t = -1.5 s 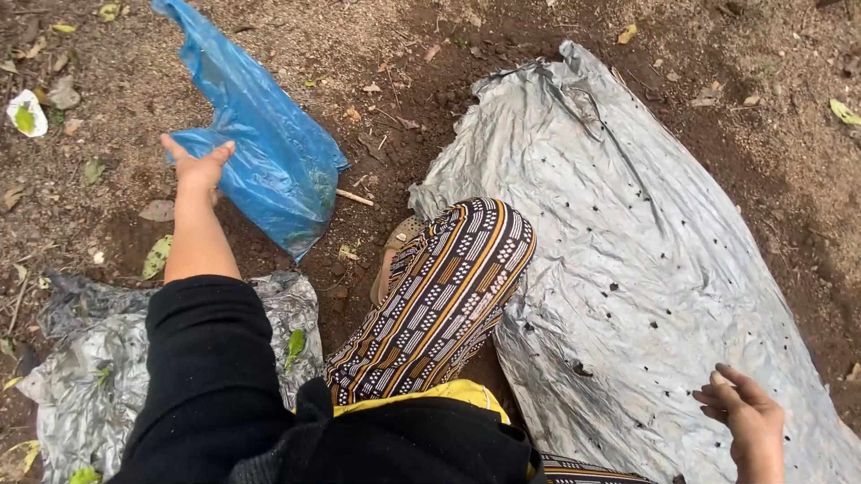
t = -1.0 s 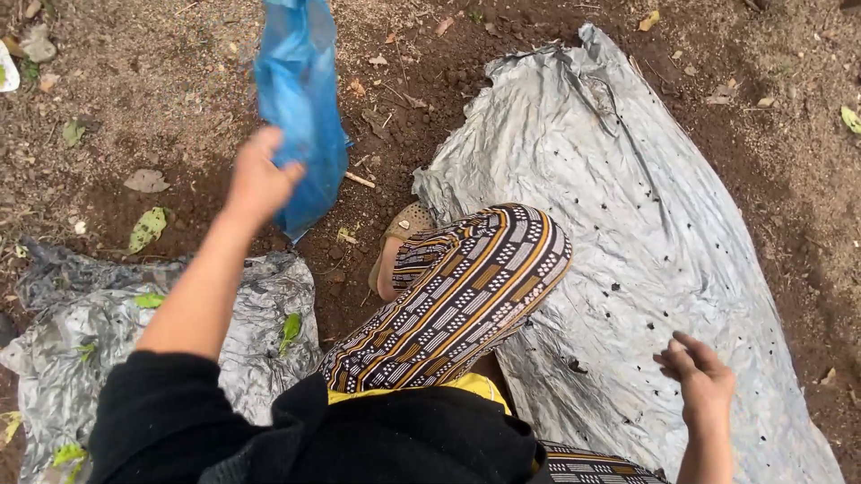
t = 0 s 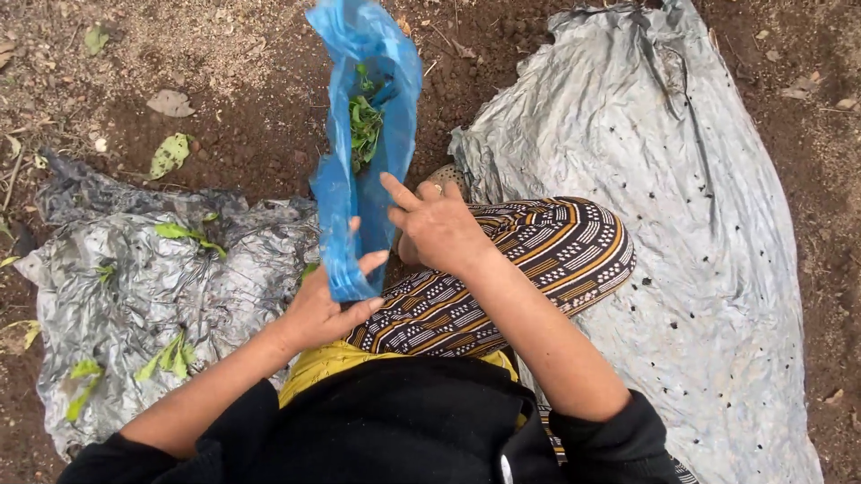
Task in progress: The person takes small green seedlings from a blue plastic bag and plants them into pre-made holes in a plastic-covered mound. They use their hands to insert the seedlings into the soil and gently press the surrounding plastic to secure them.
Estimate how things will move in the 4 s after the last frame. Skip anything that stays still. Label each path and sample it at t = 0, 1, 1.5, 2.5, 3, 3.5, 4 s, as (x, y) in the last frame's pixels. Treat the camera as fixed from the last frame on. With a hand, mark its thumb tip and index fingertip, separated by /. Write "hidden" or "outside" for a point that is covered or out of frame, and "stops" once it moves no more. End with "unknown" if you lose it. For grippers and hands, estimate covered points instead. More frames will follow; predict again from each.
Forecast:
blue plastic bag: (363, 148) (354, 135) (362, 115) (358, 136) (361, 127) (371, 115) (366, 125)
bunch of green seedlings: (363, 124) (363, 124) (369, 123) (356, 133) (362, 132) (366, 153) (367, 144)
left hand: (382, 298)/(390, 237) (328, 161)/(321, 174) (379, 142)/(370, 109) (340, 112)/(336, 114) (333, 119)/(334, 117) (361, 116)/(361, 111) (354, 113)/(353, 103)
right hand: (423, 233)/(396, 214) (427, 259)/(411, 240) (414, 239)/(420, 228) (423, 254)/(423, 231) (426, 251)/(424, 226) stops

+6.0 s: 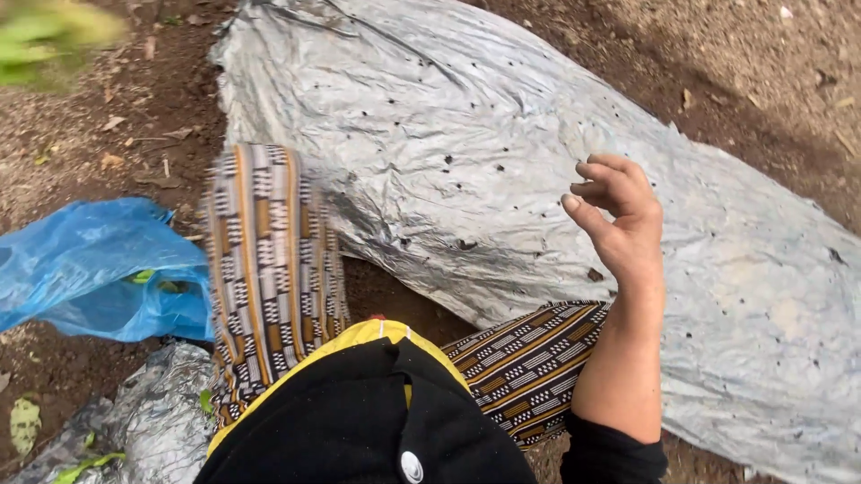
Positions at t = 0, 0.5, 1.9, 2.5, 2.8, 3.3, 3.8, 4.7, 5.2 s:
bunch of green seedlings: (47, 38) (494, 179) stops
small green seedling: hidden hidden hidden (483, 89) (373, 82) (341, 77) (340, 80) (325, 89) (330, 102)
left hand: (204, 18)/(201, 0) (508, 179)/(493, 157) (316, 105)/(324, 48) (334, 79)/(334, 79) (356, 107)/(361, 90) (342, 110)/(347, 81) (344, 100)/(342, 91) (326, 105)/(322, 99) (327, 113)/(323, 110)
right hand: (566, 199)/(582, 168) (610, 284)/(627, 248) (505, 164)/(516, 150) (493, 96)/(498, 89) (383, 81)/(386, 67) (338, 83)/(340, 73) (340, 87)/(336, 63) (327, 92)/(326, 87) (338, 104)/(333, 98)

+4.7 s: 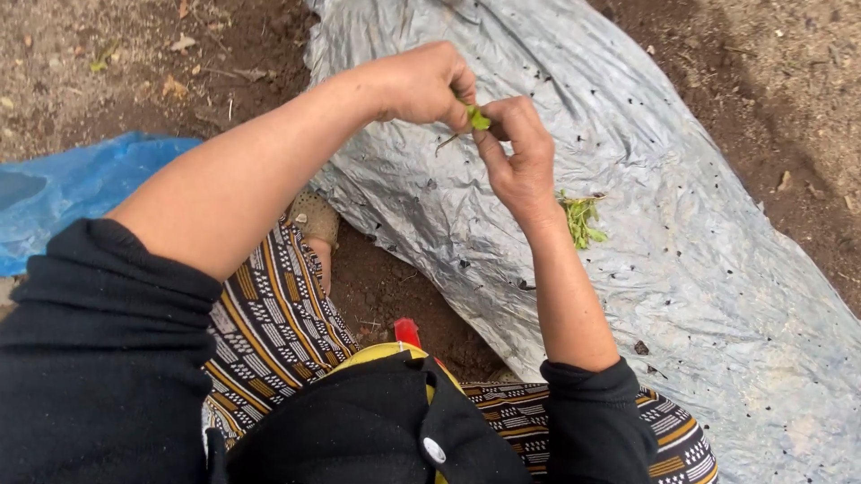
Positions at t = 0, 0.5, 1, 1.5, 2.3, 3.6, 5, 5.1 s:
small green seedling: (475, 120) (465, 125) (443, 139) (406, 38) (351, 78) (350, 90) (343, 84) (342, 82)
left hand: (466, 133)/(464, 127) (455, 133)/(450, 127) (438, 141)/(443, 135) (400, 47)/(403, 27) (357, 77)/(355, 77) (351, 88)/(350, 90) (346, 77)/(346, 76) (345, 76)/(344, 74)
right hand: (478, 125)/(480, 122) (476, 132)/(474, 125) (451, 171)/(457, 169) (394, 233)/(395, 224) (374, 106)/(385, 88) (365, 82)/(385, 87) (377, 102)/(391, 95) (377, 103)/(390, 93)

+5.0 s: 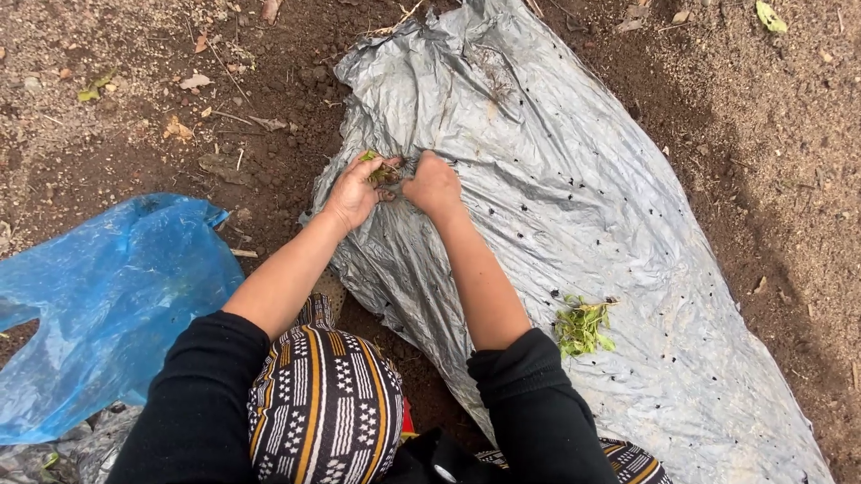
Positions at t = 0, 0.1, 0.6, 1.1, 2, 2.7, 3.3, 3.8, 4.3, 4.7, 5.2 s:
small green seedling: (374, 164) (374, 163) (373, 165) (375, 163) (373, 158) (382, 164) (387, 165) (395, 169) (403, 185) stops
left hand: (379, 159)/(378, 155) (378, 157)/(377, 154) (377, 161)/(373, 155) (378, 161)/(369, 151) (381, 158)/(380, 155) (388, 166)/(386, 166) (387, 172)/(388, 164) (393, 172)/(390, 168) (399, 186)/(398, 181) stops
right hand: (406, 184)/(420, 176) (406, 185)/(419, 175) (409, 176)/(420, 169) (410, 176)/(416, 168) (413, 187)/(400, 177) (402, 194)/(402, 182) (393, 198)/(406, 187) (415, 197)/(416, 175) (412, 202)/(407, 173) (410, 199)/(407, 179) (405, 200)/(405, 182)

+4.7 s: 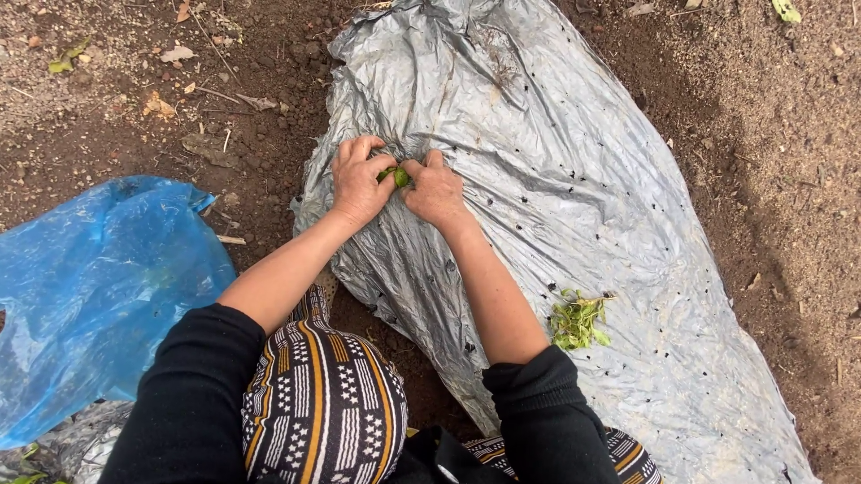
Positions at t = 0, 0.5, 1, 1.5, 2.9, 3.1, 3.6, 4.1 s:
left hand: (391, 175)/(391, 170) (392, 173)/(391, 169) (392, 176)/(391, 170) (390, 178)/(392, 171) (388, 188)/(389, 107) (427, 223)/(458, 137) (510, 474)/(554, 420) (502, 349)/(535, 300)
right hand: (405, 190)/(403, 168) (400, 191)/(401, 172) (403, 185)/(397, 170) (401, 198)/(407, 168) (533, 284)/(548, 273) (647, 331)/(660, 338) (624, 353)/(634, 341) (611, 317)/(608, 295)

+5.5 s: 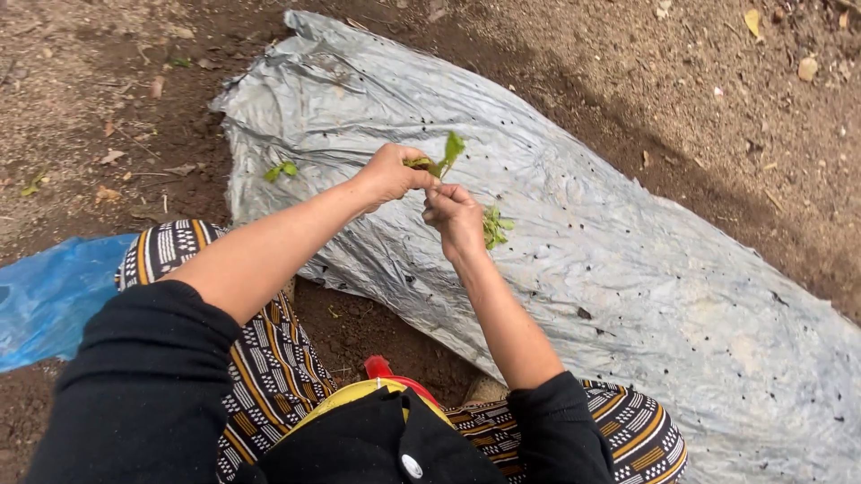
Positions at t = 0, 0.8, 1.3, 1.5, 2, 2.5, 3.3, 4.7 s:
green seedling with long leaves: (443, 159) (449, 157) (410, 126) (357, 52) (294, 26) (296, 60) (275, 59) (289, 70)
small yellowed leaf: hidden hidden (427, 165) (365, 201) (301, 295) hidden hidden hidden
left hand: (439, 182)/(434, 168) (431, 183)/(426, 173) (406, 149)/(396, 151) (361, 82)/(361, 85) (303, 57)/(289, 52) (305, 77)/(301, 76) (287, 74)/(285, 72) (300, 86)/(294, 92)
right hand: (429, 192)/(434, 191) (448, 177)/(456, 185) (409, 178)/(415, 184) (358, 217)/(359, 222) (340, 205)/(343, 204) (325, 99)/(325, 92) (296, 92)/(320, 79) (309, 93)/(328, 82)

